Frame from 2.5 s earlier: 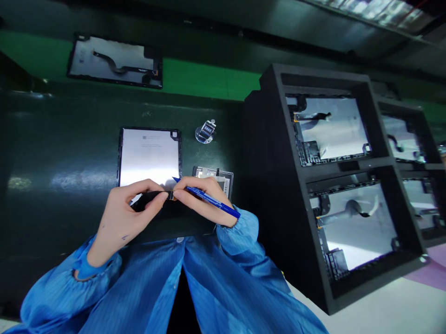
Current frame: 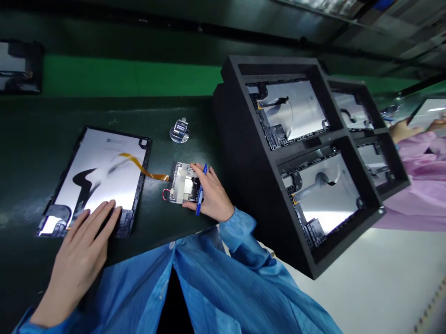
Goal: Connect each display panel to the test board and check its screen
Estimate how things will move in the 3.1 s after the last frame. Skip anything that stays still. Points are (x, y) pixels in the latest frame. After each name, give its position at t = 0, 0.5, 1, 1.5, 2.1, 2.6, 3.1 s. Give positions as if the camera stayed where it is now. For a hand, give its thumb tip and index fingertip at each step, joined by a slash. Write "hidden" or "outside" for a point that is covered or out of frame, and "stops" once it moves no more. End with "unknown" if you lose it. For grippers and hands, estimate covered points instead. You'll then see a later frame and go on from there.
blue pen: (201, 190) (202, 181) (200, 181) (201, 180) (197, 181) (193, 192) (155, 239)
silver-backed display panel: (100, 182) (105, 179) (105, 179) (105, 179) (105, 179) (109, 180) (104, 193)
orange flex cable: (143, 168) (154, 170) (151, 175) (150, 179) (151, 176) stops
left hand: (103, 235)/(119, 211) (167, 199)/(178, 183) (174, 188)/(176, 183) (173, 187)/(176, 183) (173, 192)/(175, 183) (106, 226)/(49, 221) (97, 228)/(71, 231)
right hand: (184, 202)/(189, 165) (189, 182)/(187, 163) (187, 183)/(187, 164) (187, 182)/(188, 165) (182, 180)/(185, 166) (178, 188)/(179, 173) (132, 241)/(124, 210)

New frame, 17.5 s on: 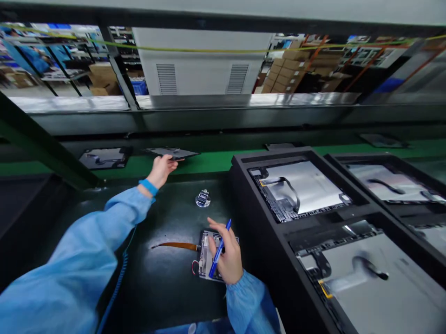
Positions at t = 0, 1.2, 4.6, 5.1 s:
blue pen: (220, 248) (214, 247) (202, 251) (212, 254)
silver-backed display panel: (172, 153) (108, 175) stops
orange flex cable: (176, 245) (176, 245) (176, 241) (195, 256)
silver-backed display panel: hidden hidden (94, 224) (112, 256)
glossy black display panel: hidden hidden (104, 244) (115, 252)
right hand: (212, 236)/(209, 228) (198, 243)/(203, 231) (195, 249)/(188, 236) (195, 249)/(197, 250)

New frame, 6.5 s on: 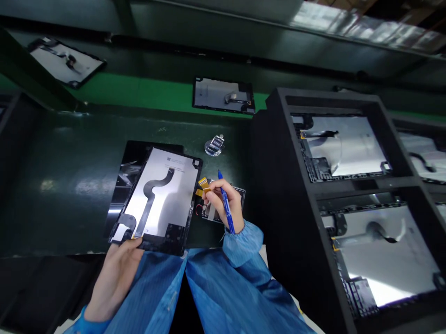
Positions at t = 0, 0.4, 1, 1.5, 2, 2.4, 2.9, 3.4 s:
blue pen: (226, 201) (225, 200) (205, 196) (213, 193) (209, 199) (208, 203) (207, 204) (205, 207)
orange flex cable: (203, 187) (205, 186) (195, 178) (200, 180) (183, 191) (182, 197) (181, 197) (181, 201)
silver-backed display panel: (159, 199) (157, 188) (163, 188) (151, 190) (150, 179) stops
left hand: (145, 233)/(138, 218) (143, 220)/(143, 203) (122, 205)/(121, 189) (159, 185)/(153, 187) (167, 193)/(165, 205) (172, 196)/(175, 202) (173, 197)/(173, 204) (178, 201)/(179, 206)
right hand: (206, 192)/(208, 192) (208, 187)/(210, 190) (195, 185)/(196, 187) (196, 180)/(195, 182) (182, 190)/(185, 193) (180, 198)/(184, 199) (180, 198)/(184, 200) (178, 200)/(183, 205)

